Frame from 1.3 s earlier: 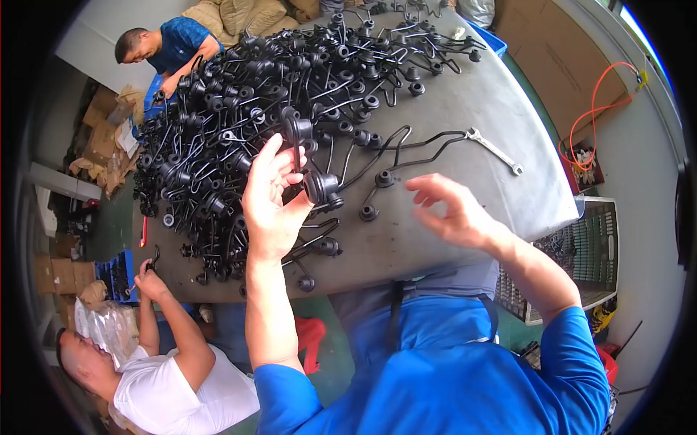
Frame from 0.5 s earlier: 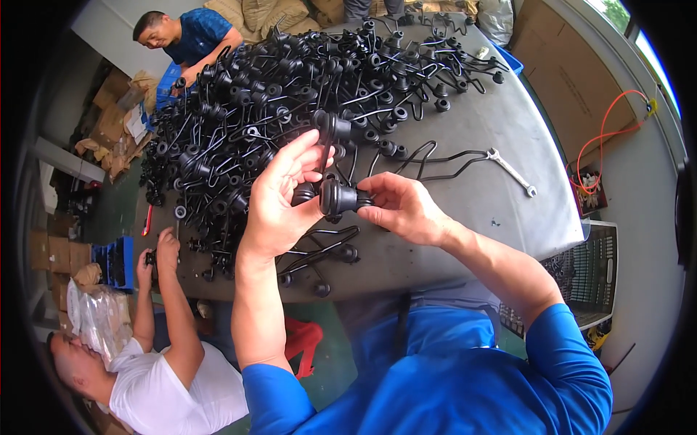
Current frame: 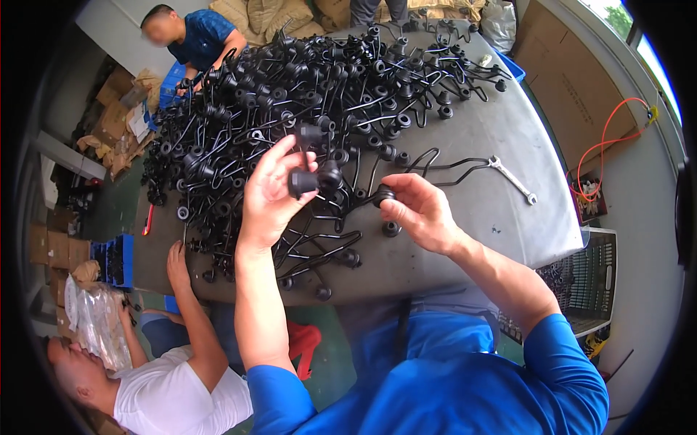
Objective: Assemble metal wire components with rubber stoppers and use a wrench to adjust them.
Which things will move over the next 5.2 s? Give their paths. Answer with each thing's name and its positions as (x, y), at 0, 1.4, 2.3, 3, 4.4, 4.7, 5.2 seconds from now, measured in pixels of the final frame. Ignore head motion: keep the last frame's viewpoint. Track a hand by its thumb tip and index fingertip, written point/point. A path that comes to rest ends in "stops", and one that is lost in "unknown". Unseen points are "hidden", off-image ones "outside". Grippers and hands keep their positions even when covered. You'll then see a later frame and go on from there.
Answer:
black bent wire with two rubber stoppers: (354, 201) (376, 202) (358, 213) (519, 192) (508, 209) stops
black bent wire with two rubber stoppers: (321, 179) hidden (326, 185) (320, 207) (341, 240) (346, 202) (343, 211)
black bent wire with two rubber stoppers: (307, 158) hidden (313, 164) (287, 190) (298, 245) (295, 199) (329, 169)
left hand: (316, 190)/(295, 136) (373, 189)/(381, 156) (311, 154)/(307, 129) (264, 164)/(263, 140) (296, 246)/(285, 231) (293, 212)/(289, 205) (334, 156)/(321, 147)
right hand: (383, 205)/(381, 185) (378, 217)/(387, 172) (372, 213)/(371, 205) (542, 190)/(549, 204) (362, 247)/(358, 223) (374, 195)/(373, 188) (351, 210)/(355, 214)

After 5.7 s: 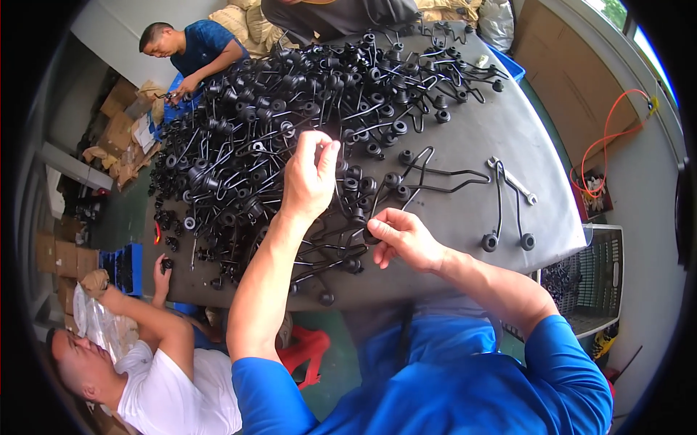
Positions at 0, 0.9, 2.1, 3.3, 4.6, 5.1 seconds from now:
black bent wire with two rubber stoppers: (363, 221) (526, 150) hidden (516, 147) stops
black bent wire with two rubber stoppers: (343, 179) (438, 249) (437, 261) (388, 264) (503, 232) (514, 210)
black bent wire with two rubber stoppers: (444, 178) (444, 178) (486, 164) (467, 169) stops
black bent wire with two rubber stoppers: (405, 185) (405, 185) (405, 185) (439, 190) (437, 208) (437, 208)
black bent wire with two rubber stoppers: hidden hidden hidden hidden (366, 219) (377, 179)
left hand: (332, 143)/(328, 146) (445, 185)/(441, 193) (445, 204)/(448, 198) (376, 205)/(382, 202) (411, 210)/(416, 193) (369, 160)/(354, 137)
right hand: (370, 222)/(371, 229) (548, 167)/(541, 169) (502, 116)/(502, 127) (460, 174)/(455, 156) (518, 167)/(510, 160) (535, 155)/(526, 152)

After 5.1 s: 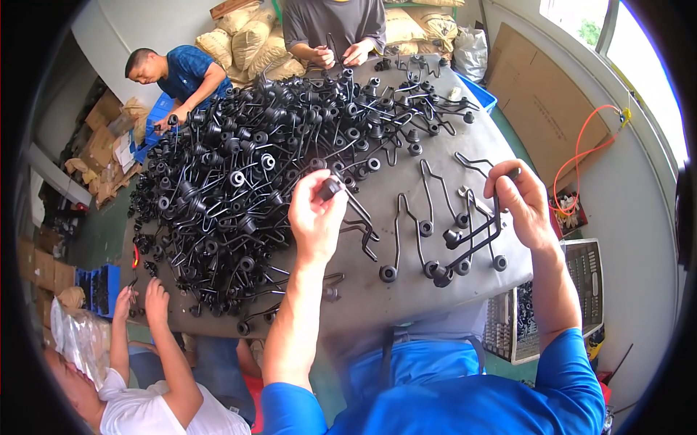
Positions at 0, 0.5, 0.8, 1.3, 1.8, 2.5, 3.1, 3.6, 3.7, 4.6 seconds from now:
black bent wire with two rubber stoppers: (475, 234) (495, 173) (496, 152) (453, 161) (478, 153) (464, 164) stops
black bent wire with two rubber stoppers: (408, 237) (408, 237) (408, 237) (408, 237) (392, 245) (393, 245) (385, 251) stops
black bent wire with two rubber stoppers: (348, 212) (331, 229) (326, 241) (326, 251) (326, 251) hidden hidden hidden hidden hidden
small black metal clamp: hidden hidden hidden hidden hidden hidden hidden (211, 263) (213, 257) (183, 290)
left hand: (341, 194)/(327, 172) (306, 234)/(299, 218) (296, 245)/(294, 229) (418, 249)/(402, 217) (404, 266)/(381, 234) (408, 263)/(380, 235) (211, 289)/(202, 281) (222, 270)/(212, 261) (225, 263)/(215, 257) (177, 292)/(166, 288)
right hand: (499, 181)/(490, 179) (538, 139)/(529, 141) (539, 147)/(531, 155) (494, 125)/(489, 138) (473, 111)/(483, 125) (465, 142)/(468, 134) (466, 146)/(465, 135) (449, 226)/(442, 211) (441, 260)/(434, 244) (408, 243)/(410, 223)

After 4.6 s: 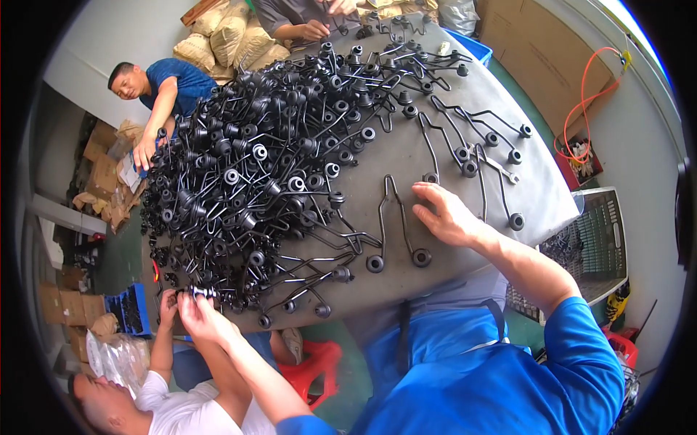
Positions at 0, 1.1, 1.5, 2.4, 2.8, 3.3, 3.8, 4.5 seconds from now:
small black metal clamp: (202, 293) (439, 217) (441, 215) (441, 216) (441, 212) (439, 221) (438, 219) (423, 208)
left hand: (196, 296)/(185, 294) (431, 202)/(432, 189) (430, 204)/(432, 190) (430, 202)/(430, 189) (432, 196)/(431, 181) (444, 218)/(433, 178) (399, 224)/(396, 204) (412, 211)/(412, 207)
right hand: (416, 211)/(416, 189) (450, 210)/(447, 212) (452, 216)/(447, 212) (451, 213)/(447, 213) (452, 211)/(448, 210) (439, 239)/(430, 207) (439, 235)/(431, 211) (418, 226)/(413, 200)

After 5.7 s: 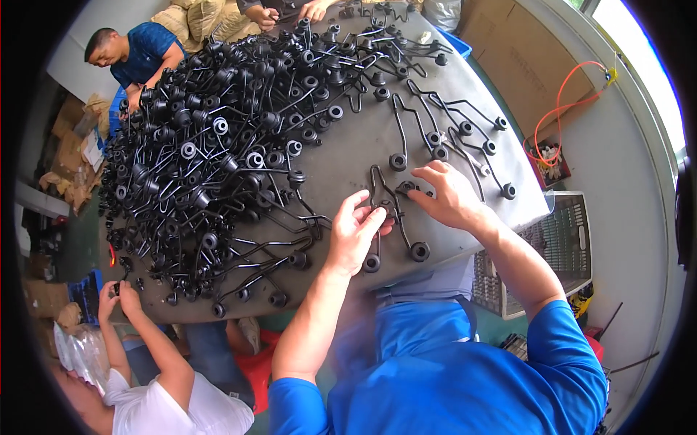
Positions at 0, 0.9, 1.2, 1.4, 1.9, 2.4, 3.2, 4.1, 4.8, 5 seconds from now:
small black clamp plate: (407, 189) (417, 188) (421, 188) (421, 188) (397, 208) (376, 214) (381, 211) (385, 213) (390, 215) (391, 216)
left hand: (379, 211)/(370, 193) (380, 210)/(371, 191) (386, 216)/(371, 192) (385, 211)/(372, 193) (369, 184)/(378, 188) (351, 182)/(381, 189) (355, 185)/(379, 189) (364, 186)/(383, 191) stops
right hand: (416, 192)/(418, 177) (401, 211)/(406, 205) (399, 226)/(400, 209) (413, 209)/(409, 197) (402, 207)/(400, 197) (385, 231)/(378, 210) (395, 218)/(391, 206) (401, 219)/(397, 212) (401, 211)/(411, 213) (399, 209)/(410, 220)

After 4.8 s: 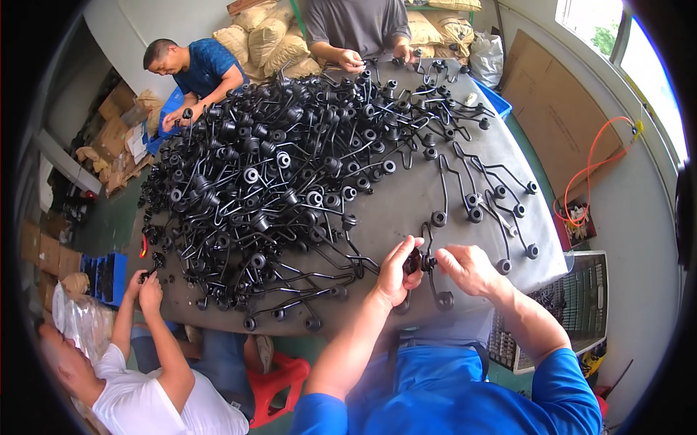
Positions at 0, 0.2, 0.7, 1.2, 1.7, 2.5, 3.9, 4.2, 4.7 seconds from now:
silver wrench: (497, 216) (497, 216) (497, 216) (497, 216) (497, 216) (505, 219) (527, 224) (503, 233) (503, 233)
black bent wire with two rubber stoppers: (426, 268) (424, 267) (424, 260) (428, 253) (410, 260) (394, 231) (444, 265) (478, 244) (587, 295)
small black metal clamp: (418, 262) (419, 264) (422, 264) (431, 259) (411, 258) (397, 230) (443, 280) (480, 251) (589, 295)
small black clamp plate: (427, 263) (427, 265) (429, 266) (439, 261) (421, 260) (407, 229) (458, 281) (496, 256) hidden
left hand: (407, 237)/(422, 243) (410, 238)/(421, 241) (414, 240)/(418, 236) (421, 242)/(417, 228) (410, 251)/(396, 234) (395, 230)/(377, 209) (449, 291)/(446, 256) (475, 253)/(475, 233) (475, 255)/(469, 225)
right hand: (436, 261)/(444, 264) (435, 259)/(442, 270) (435, 258)/(439, 272) (444, 250)/(442, 273) (520, 234)/(522, 226) (516, 241)/(518, 240) (546, 224)/(540, 230) (506, 261)/(514, 242) (580, 297)/(575, 300)

